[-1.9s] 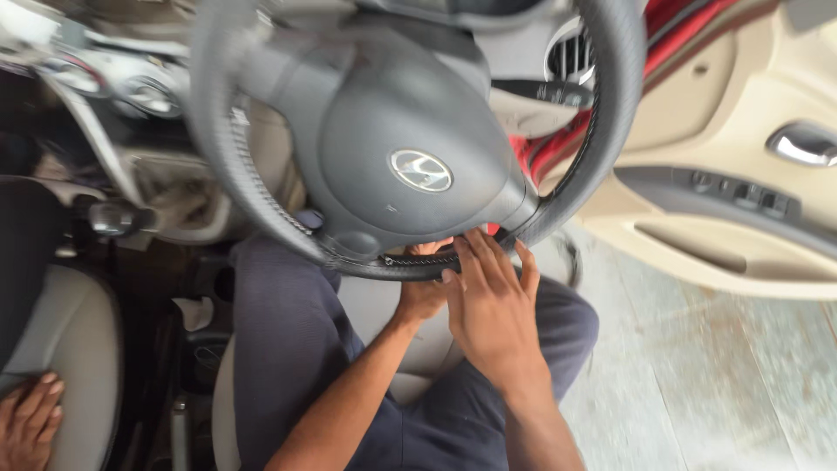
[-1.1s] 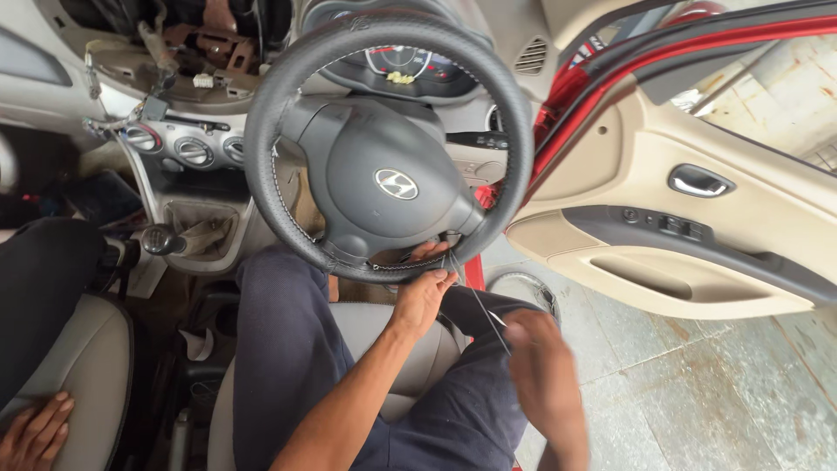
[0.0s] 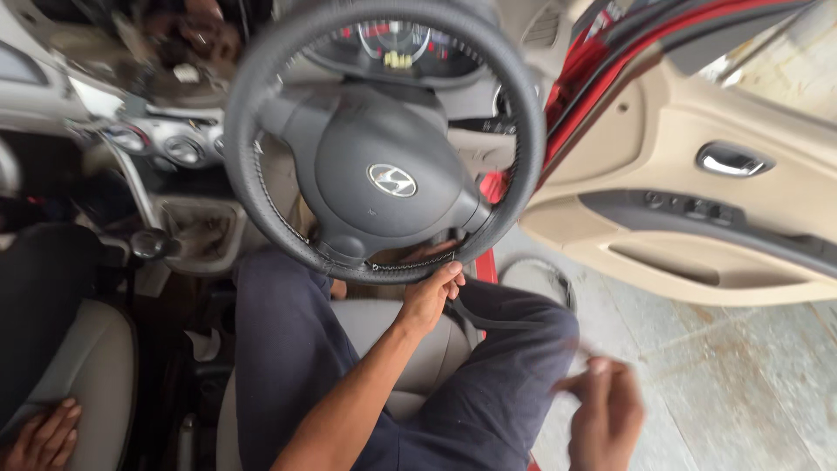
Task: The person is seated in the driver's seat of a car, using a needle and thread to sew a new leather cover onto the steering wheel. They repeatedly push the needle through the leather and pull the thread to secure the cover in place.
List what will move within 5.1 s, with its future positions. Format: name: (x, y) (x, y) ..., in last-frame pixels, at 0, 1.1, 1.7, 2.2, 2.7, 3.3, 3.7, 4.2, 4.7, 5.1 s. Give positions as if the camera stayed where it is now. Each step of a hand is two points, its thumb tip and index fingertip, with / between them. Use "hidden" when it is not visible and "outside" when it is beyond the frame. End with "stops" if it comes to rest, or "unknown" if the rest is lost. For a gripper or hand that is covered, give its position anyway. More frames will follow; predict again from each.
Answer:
sewing needle with white thread: (585, 352) (467, 265) (461, 258) (464, 264) (465, 261) (466, 266) (466, 267) (465, 263) (467, 264) (464, 257)
left hand: (456, 264)/(457, 242) (460, 277)/(464, 275) (459, 279)/(463, 258) (463, 297)/(469, 293) (476, 317)/(478, 323) (470, 311)/(470, 306) (467, 309)/(469, 306) (464, 304)/(468, 302) (467, 293)/(469, 289) (456, 282)/(463, 256)
right hand: (600, 366)/(586, 368) (469, 269)/(471, 268) (463, 261)/(470, 265) (449, 282)/(458, 281) (449, 280)/(454, 281) (458, 273)/(467, 278) (459, 283)/(467, 279) (461, 276)/(484, 275) (464, 274)/(501, 269) (462, 268)/(501, 261)

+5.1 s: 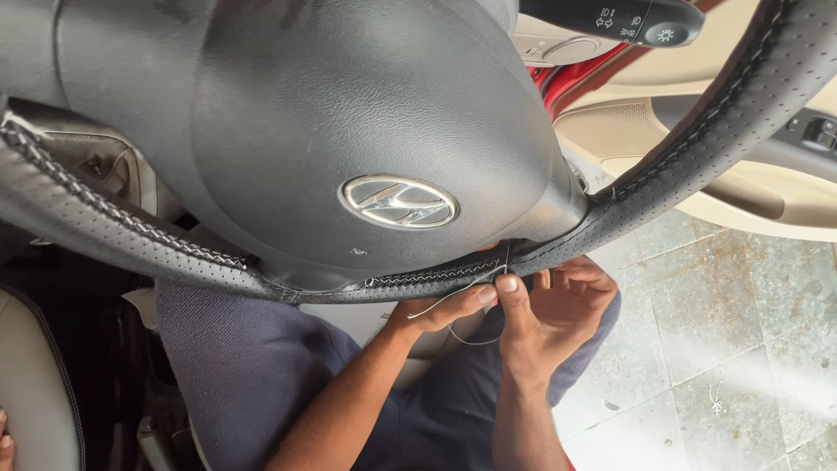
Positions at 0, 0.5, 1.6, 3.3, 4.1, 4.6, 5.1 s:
sewing needle with white thread: (507, 258) (503, 256) hidden hidden (652, 400) (562, 325) (554, 316)
left hand: (489, 288)/(501, 245) (490, 292)/(509, 274) (503, 303)/(489, 239) (474, 263)/(477, 242) (547, 319)/(546, 269) (532, 313)/(528, 266) (537, 325)/(535, 316)
right hand: (504, 277)/(569, 271) (558, 185)/(534, 169) (516, 343)/(529, 326) unknown

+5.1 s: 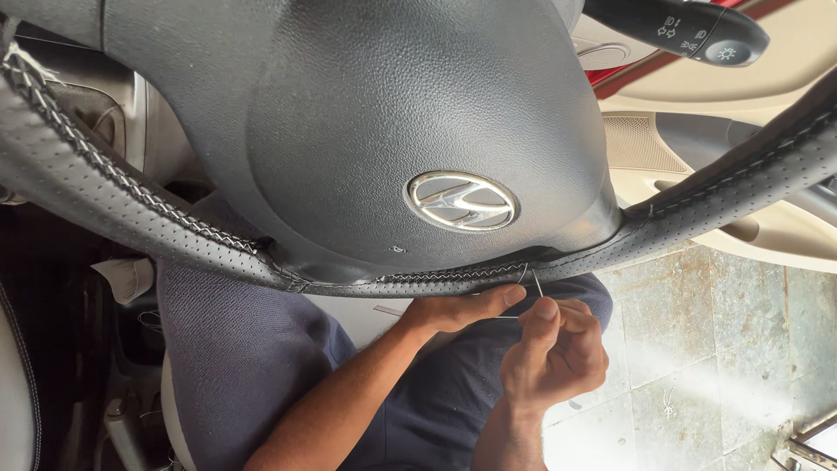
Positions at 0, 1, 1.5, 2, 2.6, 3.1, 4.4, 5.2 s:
sewing needle with white thread: (538, 284) (533, 277) (534, 280) (535, 274) (530, 270) (526, 276) (538, 270) (541, 266)
left hand: (518, 296)/(515, 290) (509, 303)/(517, 289) (493, 269)/(512, 286) (499, 292)/(516, 303) (499, 281)/(491, 264) (505, 307)/(511, 299) (507, 299)/(510, 290) (512, 298)/(520, 280)
right hand: (549, 300)/(542, 315) (526, 292)/(539, 292) (514, 309)/(524, 311) (511, 306)/(518, 310) (500, 308)/(507, 303) (506, 296)/(510, 299) (528, 287)/(556, 283) (545, 283)/(595, 300)

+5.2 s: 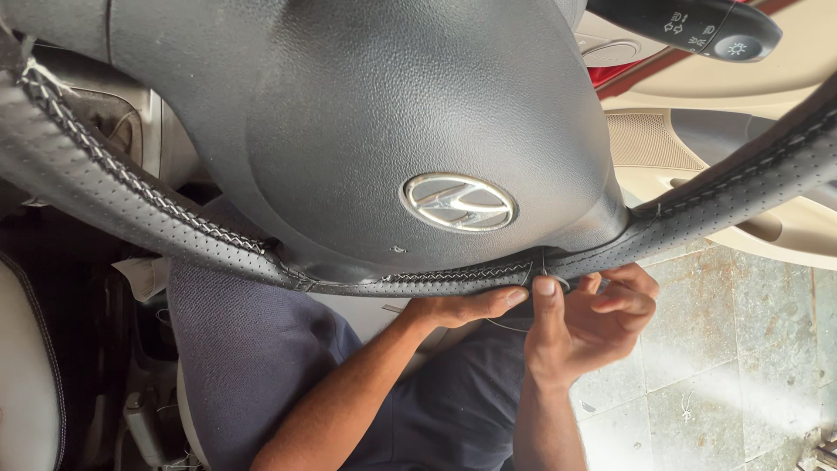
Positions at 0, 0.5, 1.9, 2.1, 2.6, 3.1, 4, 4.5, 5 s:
sewing needle with white thread: (543, 264) (528, 248) hidden hidden outside outside (812, 438) (562, 300) (561, 298)
left hand: (516, 297)/(524, 280) (517, 280)/(523, 251) (512, 272)/(501, 223) (517, 270)/(499, 219) (519, 285)/(496, 220) (527, 279)/(513, 228) (539, 270)/(538, 228) (528, 298)/(537, 261) (533, 314)/(540, 288)
right hand: (546, 282)/(597, 299) (568, 207)/(581, 209) (512, 301)/(526, 272) (507, 263)/(520, 258) outside outside (787, 447)/(757, 430) (572, 321)/(562, 341) (572, 314)/(561, 336)

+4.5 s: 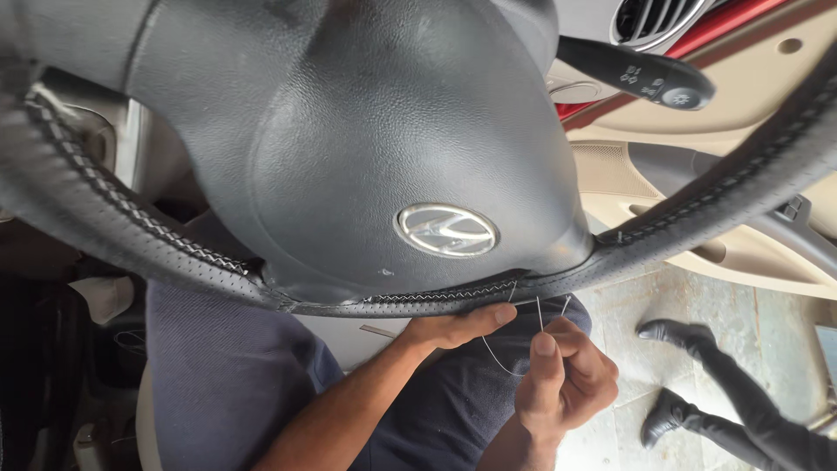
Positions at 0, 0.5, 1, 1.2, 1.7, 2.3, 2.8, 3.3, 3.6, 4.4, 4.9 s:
sewing needle with white thread: (539, 314) (537, 312) (524, 289) (538, 309) (535, 308) (524, 316) (541, 303) (535, 315) (537, 311) (531, 301) (535, 294)
left hand: (507, 312)/(516, 276) (512, 327)/(519, 302) (508, 321)/(522, 316) (517, 336)/(522, 321) (514, 328)/(520, 308) (512, 319)/(522, 301) (510, 305)/(516, 296) (500, 305)/(502, 272) (496, 300)/(505, 285) (506, 329)/(511, 324) (512, 321)/(518, 301)
right hand: (548, 334)/(539, 354) (548, 328)/(538, 349) (530, 310)/(522, 319) (529, 328)/(550, 325) (517, 341)/(530, 335) (521, 319)/(526, 318) (531, 322)/(543, 321) (528, 337)/(544, 340) (526, 332)/(545, 327) (519, 316)/(540, 312) (604, 250)/(599, 225)

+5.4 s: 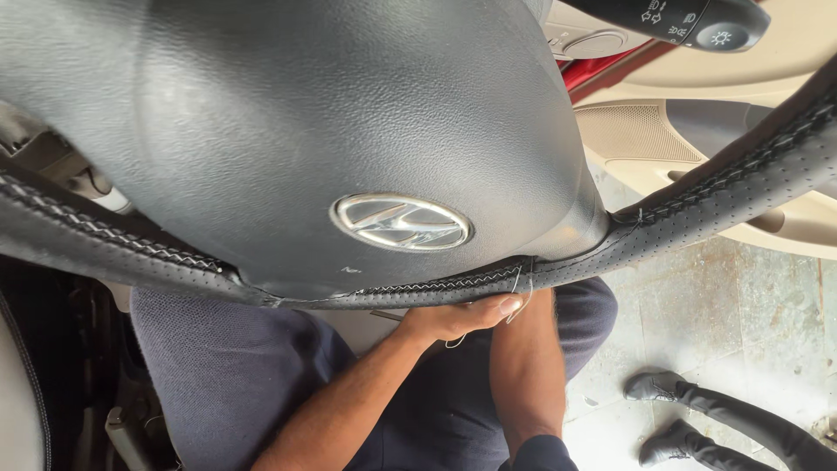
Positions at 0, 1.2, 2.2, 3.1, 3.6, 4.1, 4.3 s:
sewing needle with white thread: (531, 272) (525, 258) hidden (589, 401) (588, 392) (608, 445) (562, 417)
left hand: (514, 302)/(525, 285) (508, 295)/(514, 282) (482, 264)/(454, 235) (500, 283)/(480, 230) stops
right hand: (543, 199)/(546, 191) (540, 190)/(539, 187) (445, 275)/(457, 276) (612, 432)/(604, 401) (611, 411)/(599, 398) outside/(622, 461) (574, 465)/(562, 445)

